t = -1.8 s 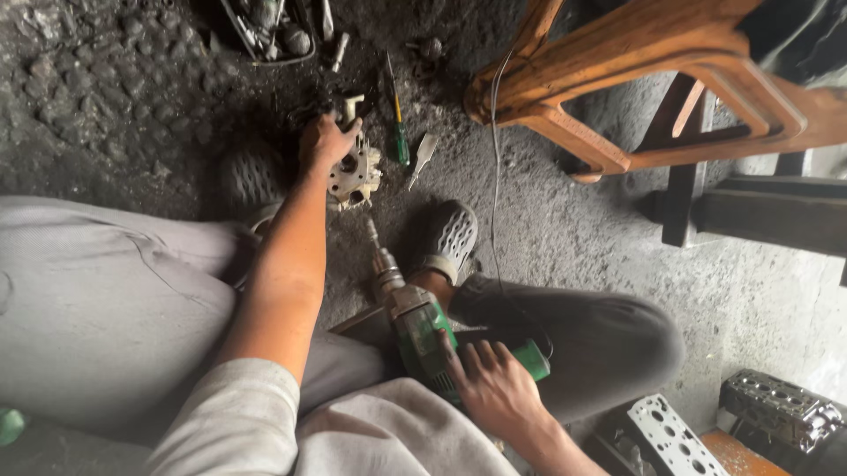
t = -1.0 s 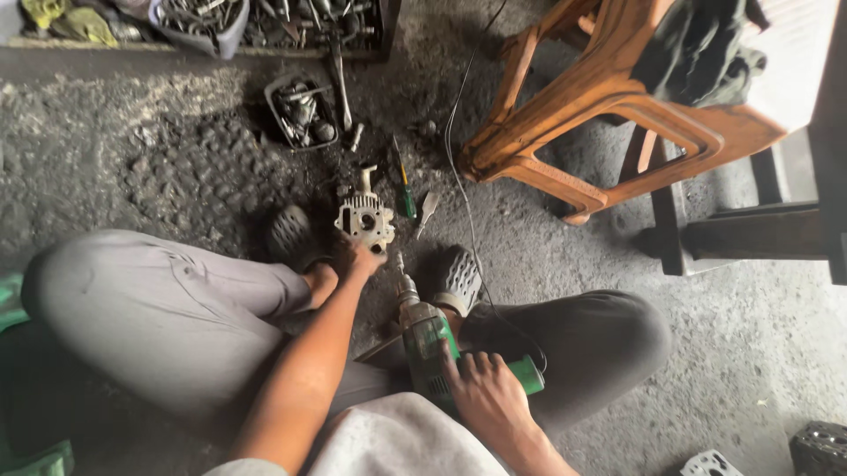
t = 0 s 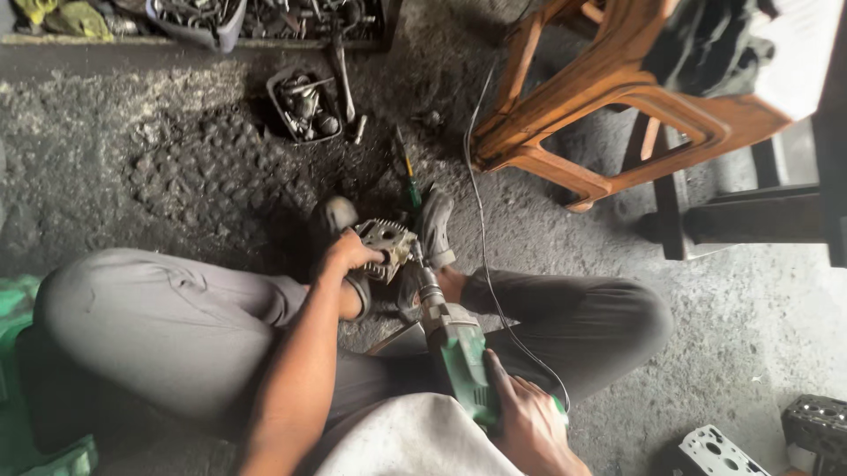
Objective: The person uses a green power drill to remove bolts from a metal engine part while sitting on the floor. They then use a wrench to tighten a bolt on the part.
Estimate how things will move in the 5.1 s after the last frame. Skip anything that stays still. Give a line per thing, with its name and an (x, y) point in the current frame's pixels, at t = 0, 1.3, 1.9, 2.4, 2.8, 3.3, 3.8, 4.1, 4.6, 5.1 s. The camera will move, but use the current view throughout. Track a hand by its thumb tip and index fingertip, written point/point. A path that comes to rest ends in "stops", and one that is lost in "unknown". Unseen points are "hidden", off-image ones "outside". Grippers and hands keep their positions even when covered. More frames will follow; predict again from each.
green power drill: (461, 354) (390, 333) (430, 198) (492, 302) (422, 316) (455, 297) (455, 258) (451, 269) (406, 344) (392, 332)
finned metal engine cylinder head: (383, 247) (369, 234) (369, 234) (372, 233) (372, 234) (374, 235) (373, 232) (373, 232) (366, 229) (366, 229)
thick cylindrical grinding bit: (417, 250) hidden hidden (378, 254) (369, 233) hidden hidden hidden (364, 242) (346, 222)
left hand: (389, 259)/(361, 239) (375, 264)/(380, 271) (327, 216)/(320, 231) (339, 222)/(336, 237) (337, 218)/(332, 239) (340, 221)/(335, 239) (338, 217)/(334, 232) (338, 220)/(306, 232) (395, 268)/(396, 275) (356, 243)/(369, 249)
right hand: (498, 418)/(495, 346) (410, 380)/(410, 307) (450, 225)/(457, 203) (508, 346)/(504, 313) (448, 384)/(442, 289) (523, 326)/(486, 279) (502, 252)/(453, 230) (508, 275)/(499, 258) (445, 383)/(426, 321) (395, 362)/(403, 316)

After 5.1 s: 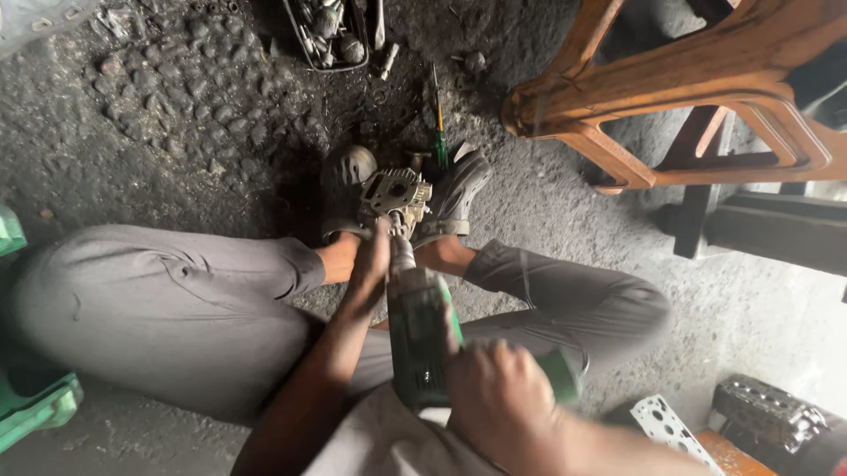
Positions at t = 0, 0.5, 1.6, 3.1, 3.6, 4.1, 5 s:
green power drill: (423, 331) (450, 172) (469, 312) (451, 330) (462, 334) (457, 338) (393, 293)
left hand: (381, 212)/(395, 219) (350, 178)/(350, 187) (361, 183)/(343, 194) (416, 251)/(419, 262) (437, 272)/(435, 274) (435, 271)/(435, 277) (402, 247)/(420, 254)
right hand: (442, 390)/(454, 344) (472, 217)/(475, 162) (515, 375)/(497, 287) (493, 396)/(482, 302) (490, 393)/(492, 317) (498, 376)/(484, 324) (412, 333)/(408, 245)

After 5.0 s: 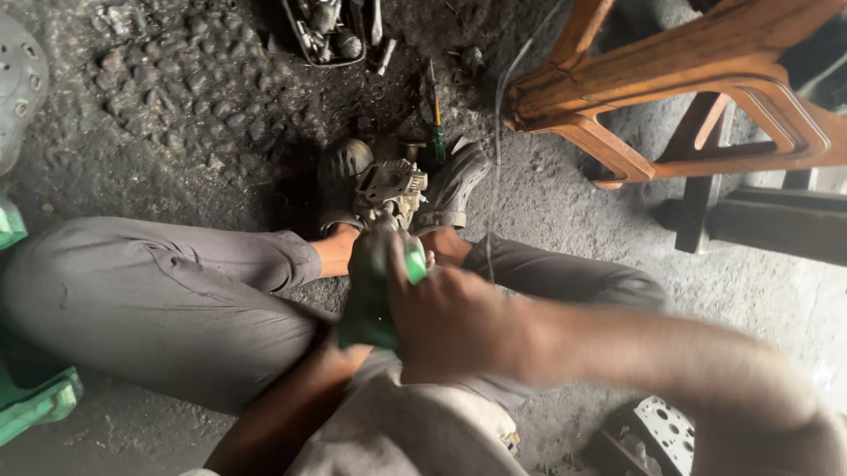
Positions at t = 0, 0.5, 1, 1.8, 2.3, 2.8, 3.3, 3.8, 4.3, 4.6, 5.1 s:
green power drill: (384, 284) (461, 161) (487, 290) (515, 259) (460, 319) (407, 253) (398, 230) (433, 301) (465, 352) (459, 328) (456, 337)
thick cylindrical grinding bit: hidden hidden hidden (402, 212) (398, 222) (365, 98) (348, 85) (365, 146) (400, 230) hidden hidden
left hand: (396, 240)/(414, 247) (430, 243)/(438, 247) (396, 240)/(413, 242) (414, 240)/(430, 246) (428, 246)/(432, 258) (399, 182)/(399, 183) (389, 169)/(382, 167) (407, 216)/(410, 217) (431, 274)/(466, 278) (421, 258)/(443, 260) (418, 259)/(444, 263)
right hand: (398, 322)/(394, 233) (470, 204)/(451, 187) (506, 351)/(514, 271) (559, 321)/(537, 238) (516, 381)/(492, 292) (439, 290)/(437, 246) (421, 269)/(417, 233) (473, 371)/(477, 282) (506, 417)/(513, 345) (476, 412)/(489, 319) (480, 392)/(494, 324)

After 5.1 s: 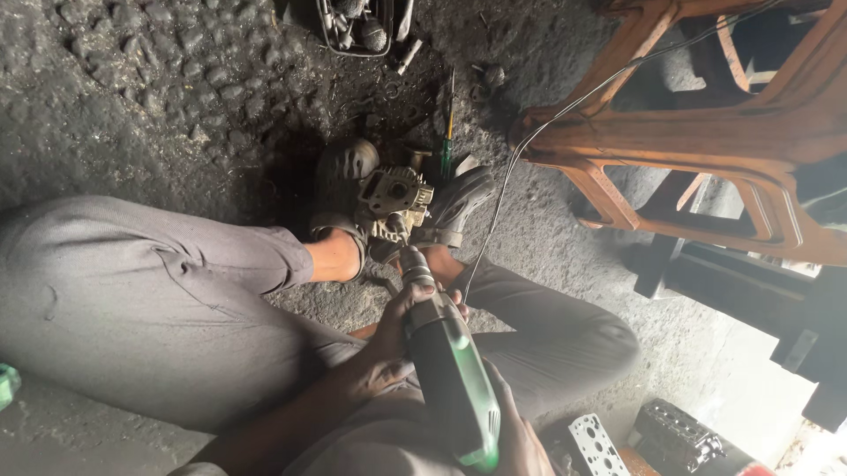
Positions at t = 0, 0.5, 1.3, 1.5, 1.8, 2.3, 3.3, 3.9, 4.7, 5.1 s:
green power drill: (450, 370) (455, 367) (467, 357) (468, 363) (464, 361) (456, 366) (525, 276) (467, 345) (450, 344) (443, 347)
left hand: (427, 288)/(449, 293) (418, 286)/(449, 301) (424, 278)/(446, 283) (425, 284)/(443, 289) (417, 284)/(442, 289) (414, 283)/(437, 288) (422, 274)/(440, 292) (407, 256)/(424, 264) (423, 275)/(422, 276) (412, 264)/(411, 264)
right hand: (464, 426)/(485, 357) (479, 435)/(490, 361) (504, 451)/(517, 346) (504, 445)/(524, 357) (503, 451)/(513, 355) (483, 450)/(496, 354) (550, 315)/(535, 306) (479, 398)/(508, 345) (475, 399)/(471, 362) (467, 402)/(463, 370)

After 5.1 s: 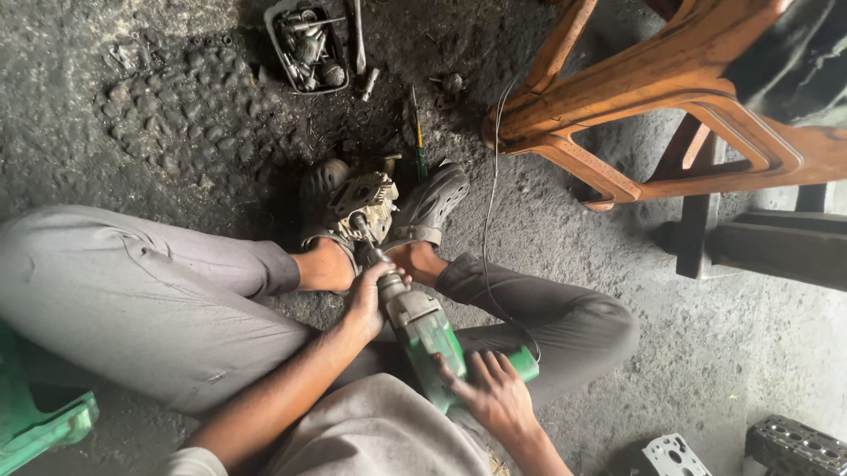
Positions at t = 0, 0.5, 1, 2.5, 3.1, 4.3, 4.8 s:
green power drill: (426, 341) (380, 255) (369, 260) (398, 287) (492, 367) hidden hidden
thick cylindrical grinding bit: (363, 230) (345, 102) (292, 110) (340, 122) (501, 225) hidden hidden
left hand: (389, 265)/(392, 266) (375, 168)/(370, 169) (353, 177)/(346, 181) (376, 176)/(377, 188) (496, 278)/(496, 284) (298, 50)/(293, 33) (300, 15)/(301, 35)
right hand: (459, 397)/(438, 356) (405, 296)/(366, 266) (412, 304)/(371, 281) (428, 337)/(417, 284) (504, 403)/(512, 375) unknown

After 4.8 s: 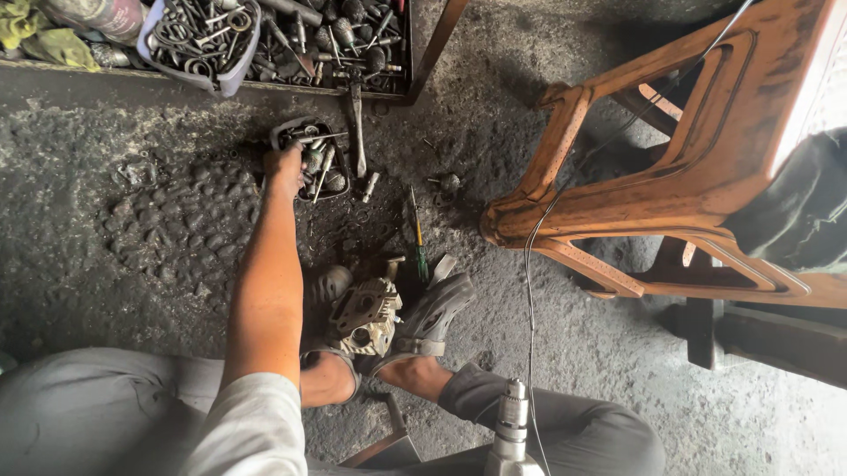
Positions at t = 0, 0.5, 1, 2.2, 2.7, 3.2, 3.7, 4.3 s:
green power drill: hidden (511, 463) (502, 468) outside outside outside outside (429, 453)
slim tapered metal bit: hidden hidden hidden (503, 345) (507, 347) (496, 336) (407, 333) hidden
left hand: (304, 133)/(304, 149) (306, 142)/(286, 151) (372, 197)/(357, 190) (504, 353)/(503, 354) (508, 357)/(512, 357) (503, 368)/(513, 378) (454, 397)/(441, 393) (397, 372)/(418, 370)

